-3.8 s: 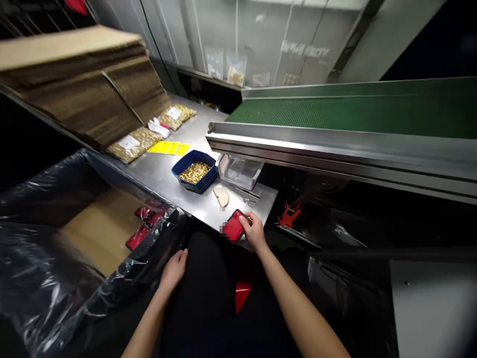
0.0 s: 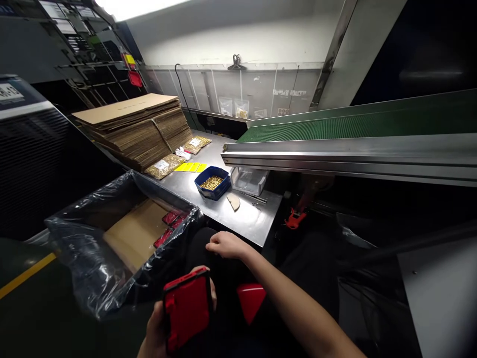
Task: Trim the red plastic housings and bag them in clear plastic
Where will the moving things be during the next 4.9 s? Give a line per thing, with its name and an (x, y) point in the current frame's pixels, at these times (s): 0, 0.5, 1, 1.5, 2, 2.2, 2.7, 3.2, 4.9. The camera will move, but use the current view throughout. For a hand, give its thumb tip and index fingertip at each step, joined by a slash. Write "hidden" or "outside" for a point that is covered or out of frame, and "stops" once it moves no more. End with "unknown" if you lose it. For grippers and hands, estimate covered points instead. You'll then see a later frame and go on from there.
red plastic housing with black trim: (195, 290) (163, 307) (222, 282) (246, 253) (262, 266) (244, 280) (238, 260) (245, 266) (248, 269)
right hand: (205, 247)/(211, 252) (234, 257)/(233, 261) (257, 268)/(261, 272) (250, 251)/(250, 239) (273, 268)/(261, 244) (242, 297)/(244, 254) outside unknown

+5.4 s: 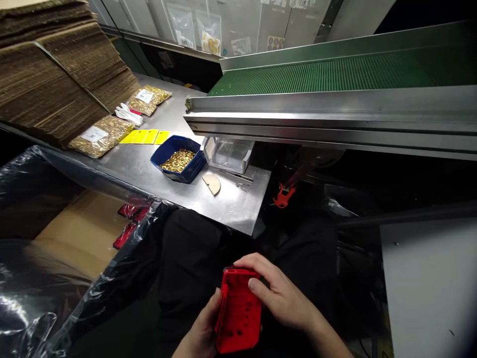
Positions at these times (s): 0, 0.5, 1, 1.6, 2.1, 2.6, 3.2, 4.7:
red plastic housing with black trim: (239, 310) (242, 321) (252, 348) (252, 348) (254, 349) (250, 347) stops
left hand: (219, 286)/(251, 300) outside/(249, 284) (226, 318)/outside (231, 315)/(276, 354) (232, 309)/(271, 323) (230, 310)/(276, 334) (230, 307)/(278, 344) (229, 296)/(280, 355)
right hand: (249, 281)/(237, 265) (260, 277)/(253, 278) (268, 296)/(243, 317) (268, 293)/(247, 315) (270, 289)/(256, 315) (276, 284)/(266, 313) (265, 283)/(258, 313) (269, 270)/(258, 293)

